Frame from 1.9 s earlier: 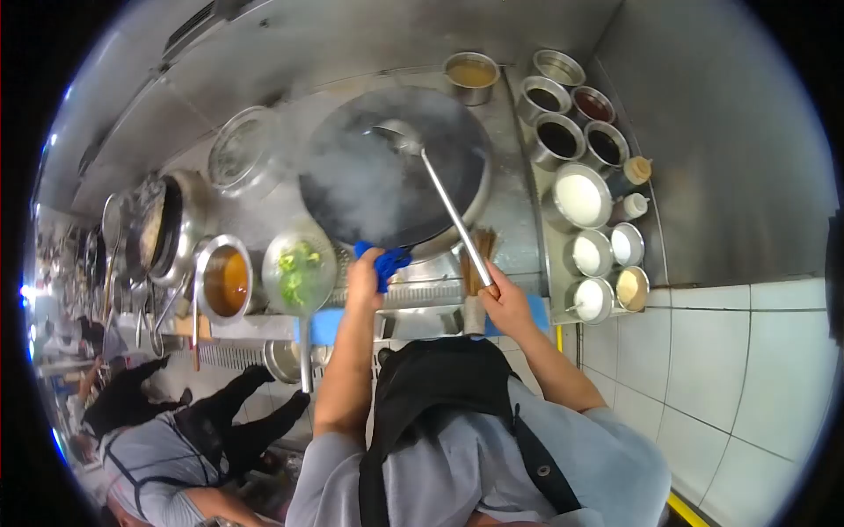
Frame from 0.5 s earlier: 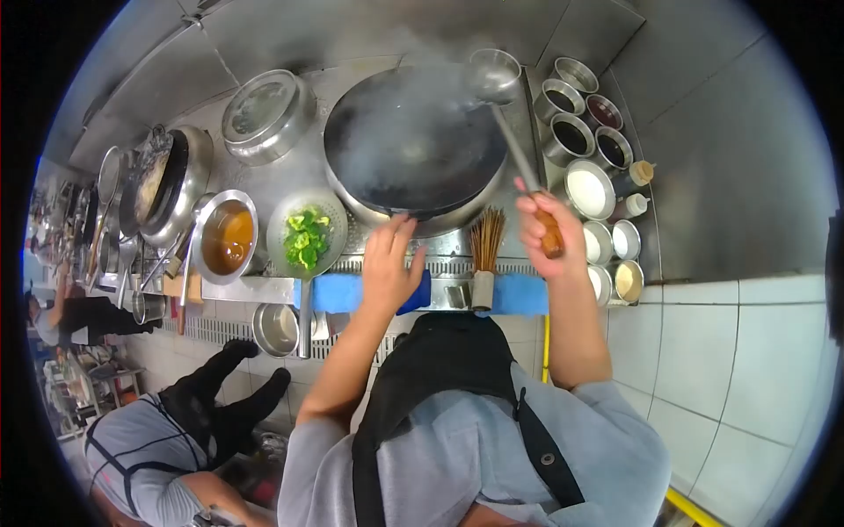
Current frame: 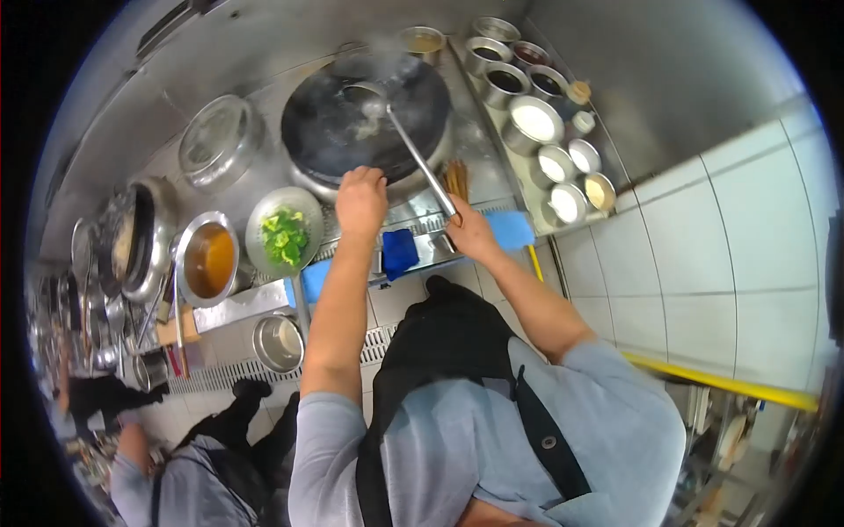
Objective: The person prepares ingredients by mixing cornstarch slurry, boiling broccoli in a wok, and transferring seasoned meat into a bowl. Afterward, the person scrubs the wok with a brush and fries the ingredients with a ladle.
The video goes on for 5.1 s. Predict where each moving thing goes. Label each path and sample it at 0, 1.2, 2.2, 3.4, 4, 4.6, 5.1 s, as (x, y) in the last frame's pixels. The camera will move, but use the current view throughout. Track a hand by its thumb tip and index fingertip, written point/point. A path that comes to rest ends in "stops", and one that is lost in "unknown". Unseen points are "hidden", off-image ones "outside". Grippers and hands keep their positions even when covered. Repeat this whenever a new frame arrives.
steel ladle with wooden grip: (410, 148) (568, 157) (538, 131) (412, 132) (422, 114) (422, 148) (400, 126)
perforated steel strainer: (285, 238) (285, 238) (285, 238) (287, 234) (278, 221) (309, 122) (250, 115)
broccoli florets: (283, 237) (283, 237) (283, 237) (283, 236) (264, 231) (308, 120) (363, 120)
left hand: (381, 177)/(378, 172) (520, 134)/(519, 137) (449, 165)/(443, 150) (319, 297)/(318, 298) (345, 315)/(341, 313) (318, 218)/(310, 213) (290, 219)/(265, 211)
right hand: (446, 220)/(452, 190) (598, 234)/(597, 204) (575, 204)/(563, 175) (455, 180)/(446, 166) (458, 160)/(452, 133) (456, 218)/(453, 192) (440, 171)/(432, 146)

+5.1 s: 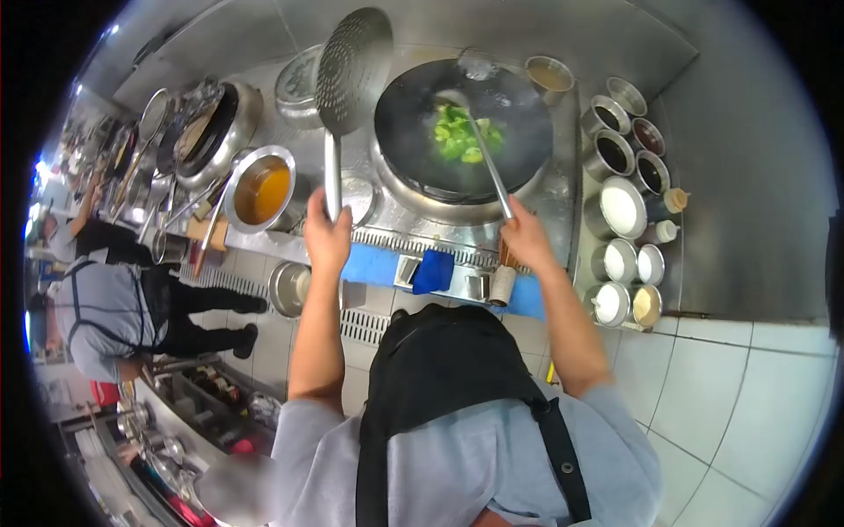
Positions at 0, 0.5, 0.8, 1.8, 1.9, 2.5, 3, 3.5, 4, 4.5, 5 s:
black wok: (463, 129) (463, 129) (463, 129) (463, 129) (463, 129) (464, 124) (466, 135) (459, 160) (463, 159) (463, 155) (461, 145)
steel ladle with wooden grip: (488, 161) (464, 164) (294, 187) (516, 141) (526, 143) (513, 167) (516, 211) (488, 183) (481, 185) (493, 175) (505, 167)
dark blue cloth: (433, 271) (433, 271) (433, 271) (448, 273) (450, 268) (421, 226) (456, 218) (435, 258) (434, 270) (442, 259) (454, 239)
perforated steel strainer: (351, 82) (343, 204) (336, 194) stops
broccoli florets: (466, 134) (466, 134) (466, 134) (466, 134) (466, 134) (466, 134) (444, 134) (453, 97) (468, 94) (469, 92) (462, 104)
left hand: (343, 205)/(323, 186) (328, 289)/(329, 285) (323, 278)/(324, 276) (445, 275)/(432, 255) (448, 275)/(437, 258) (388, 202)/(424, 210) (448, 204)/(454, 210) (432, 239)/(437, 242) (433, 250)/(442, 245) (435, 241)/(443, 238) (451, 223)/(459, 226)
right hand: (505, 224)/(510, 195) (481, 271)/(491, 230) (330, 243)/(336, 207) (510, 216)/(518, 186) (524, 211)/(532, 183) (535, 246)/(537, 213) (570, 320)/(566, 278) (529, 291)/(529, 246) (511, 289)/(519, 245) (522, 271)/(525, 231) (549, 249)/(543, 213)

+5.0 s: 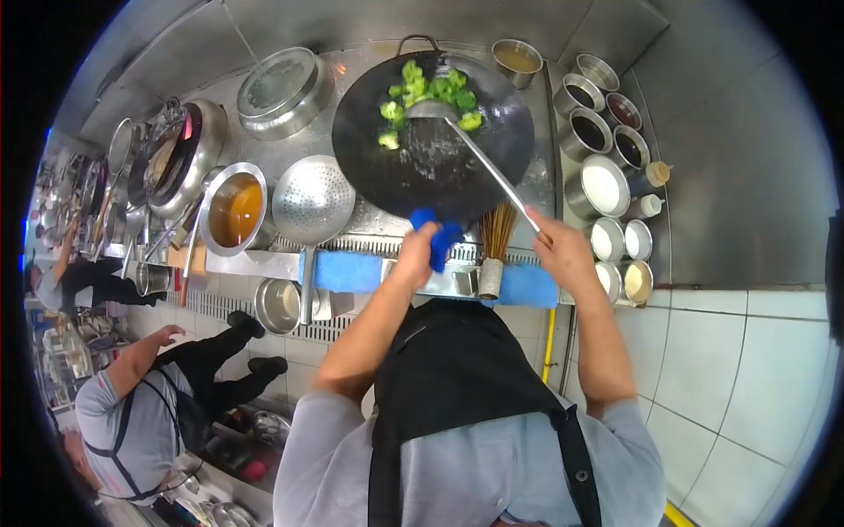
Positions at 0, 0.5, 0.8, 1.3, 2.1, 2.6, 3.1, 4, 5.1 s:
black wok: (433, 138) (430, 135) (423, 142) (432, 130) (427, 141) (445, 131) (439, 123) (432, 118) (432, 118)
steel ladle with wooden grip: (483, 159) (477, 180) (500, 188) (508, 236) (449, 243) (468, 219) (497, 211) outside (364, 446)
dark blue cloth: (437, 237) (428, 219) (422, 226) (422, 229) (406, 231) (396, 242) (438, 201) (373, 482) (357, 453)
broccoli florets: (430, 96) (422, 121) (408, 93) (422, 115) (419, 148) (446, 108) (443, 136) outside outside
left hand: (432, 222)/(440, 224) (422, 200)/(433, 203) (416, 206)/(425, 209) (416, 211)/(417, 208) (398, 206)/(414, 213) (394, 229)/(390, 220) (428, 183)/(437, 185) (367, 486)/(361, 474) (344, 446)/(346, 436)
right hand: (536, 240)/(527, 203) (533, 255)/(524, 219) (528, 302)/(539, 264) (501, 321)/(524, 289) (466, 310)/(463, 268) (470, 297)/(476, 245) (534, 269)/(519, 235) outside/(348, 514) (455, 480)/(419, 443)

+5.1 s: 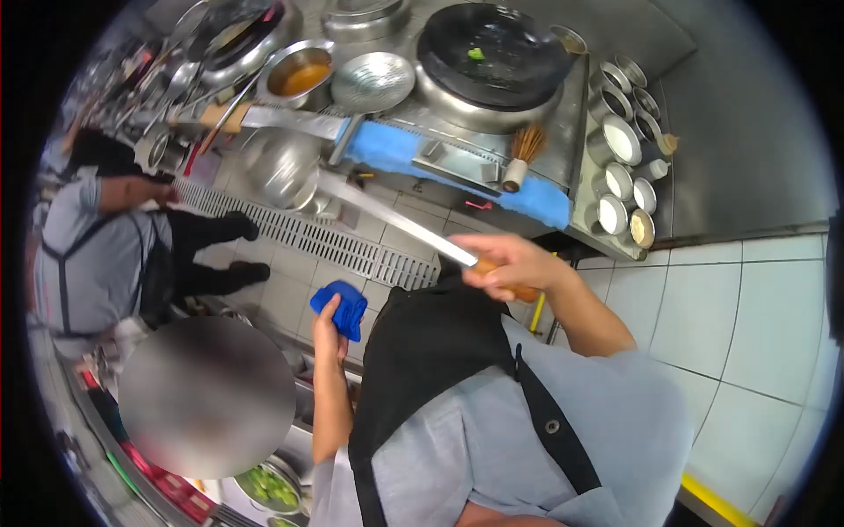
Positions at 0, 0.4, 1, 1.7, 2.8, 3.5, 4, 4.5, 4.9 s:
steel ladle with wooden grip: (389, 215) (549, 76) (491, 63) (261, 476) (492, 13) outside (475, 33) (528, 76) outside
dark blue cloth: (342, 308) (483, 141) (459, 175) (349, 394) (375, 178) (331, 195) (372, 152) (393, 133) (386, 133)
left hand: (331, 291)/(335, 286) (476, 115)/(479, 123) (466, 159)/(456, 162) (333, 392)/(329, 386) (370, 158)/(363, 160) (322, 174)/(322, 179) (376, 131)/(375, 132) (394, 126)/(381, 119) (390, 153)/(383, 147)
right hand: (484, 280)/(447, 237) (549, 113)/(553, 94) (549, 124)/(520, 101) (310, 436)/(273, 445) (501, 59)/(503, 38) outside (461, 45)/(466, 50) (537, 124)/(540, 111) (447, 28)/(456, 15)

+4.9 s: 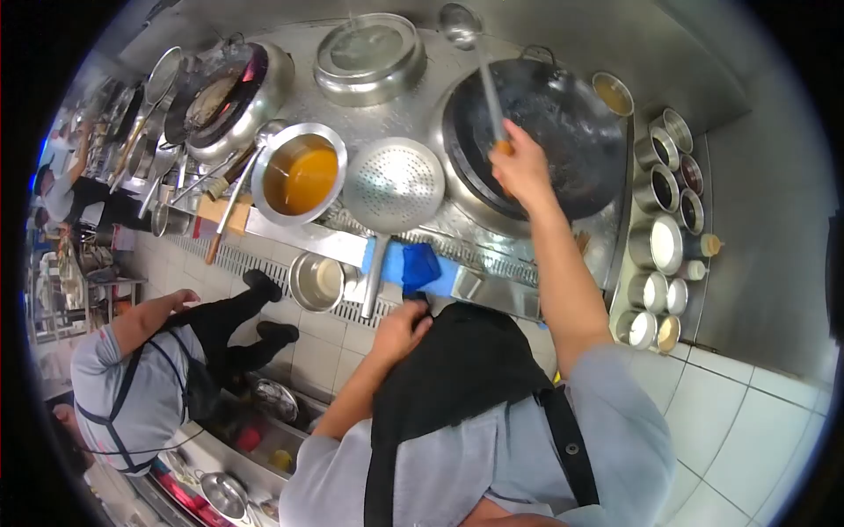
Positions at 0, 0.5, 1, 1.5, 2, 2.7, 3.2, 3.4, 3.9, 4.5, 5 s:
steel ladle with wooden grip: (489, 92) (389, 89) (542, 206) (598, 203) (580, 189) (580, 207) (576, 221) (571, 225) (584, 214) (585, 233) (572, 243)
left hand: (427, 319)/(418, 304) (397, 333)/(395, 320) (492, 331)/(493, 311) (516, 350)/(511, 345) (550, 241)/(546, 236) (509, 352)/(499, 329) (428, 385)/(427, 380) (407, 401)/(415, 399) (447, 411)/(436, 399) (414, 404)/(405, 405) (369, 410)/(363, 410)
right hand: (491, 150)/(500, 117) (399, 107)/(395, 109) (536, 270)/(538, 239) (592, 277)/(597, 247) (576, 258)/(581, 230) (580, 274)/(574, 253) (557, 295)/(565, 264) (552, 297)/(564, 266) (584, 279)/(591, 251) (565, 282)/(566, 267) (555, 292)/(555, 290)

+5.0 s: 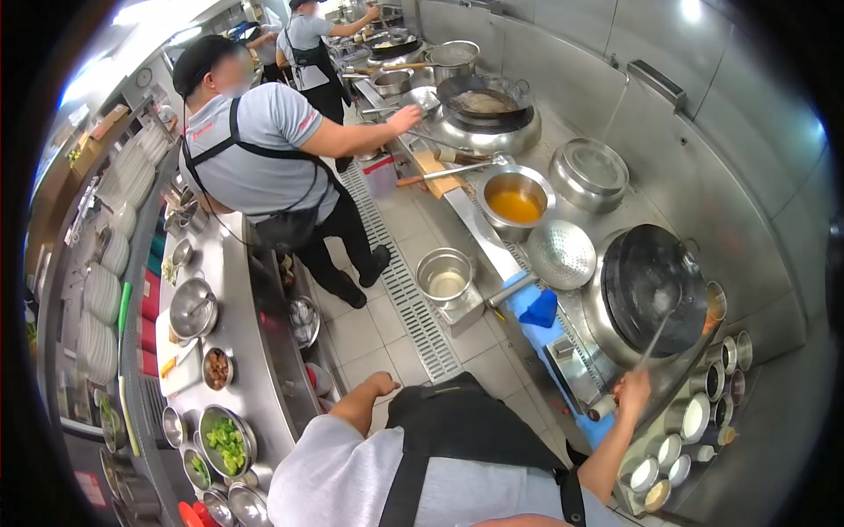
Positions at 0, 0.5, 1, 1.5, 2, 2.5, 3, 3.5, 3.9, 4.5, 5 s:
steel ladle with wooden grip: (655, 339) (664, 350) (665, 341) (654, 318) (654, 233) (592, 177) (639, 193) (664, 292) (649, 302) (639, 276) (628, 267)
bamboo wok brush: (605, 404) (605, 404) (605, 404) (605, 404) (605, 404) (605, 404) (605, 404) (605, 404) (615, 397) (679, 319) (681, 304)
left hand: (397, 385)/(388, 383) (503, 366)/(500, 359) (645, 342)/(650, 333) (632, 327)/(635, 322) (497, 283)/(495, 266) (485, 291)/(487, 281) (497, 272)/(497, 260) (610, 303)/(610, 309) (628, 302)/(628, 308) (608, 274)/(613, 281) (586, 289)/(598, 275)
right hand: (627, 369)/(627, 369) (640, 387)/(643, 376) (649, 385)/(654, 374) (646, 356)/(643, 350) (627, 268)/(643, 265) (590, 186)/(591, 187) (645, 216)/(634, 206) (648, 298)/(643, 302) (603, 395)/(624, 398) (664, 330)/(689, 319) (676, 306)/(691, 302)

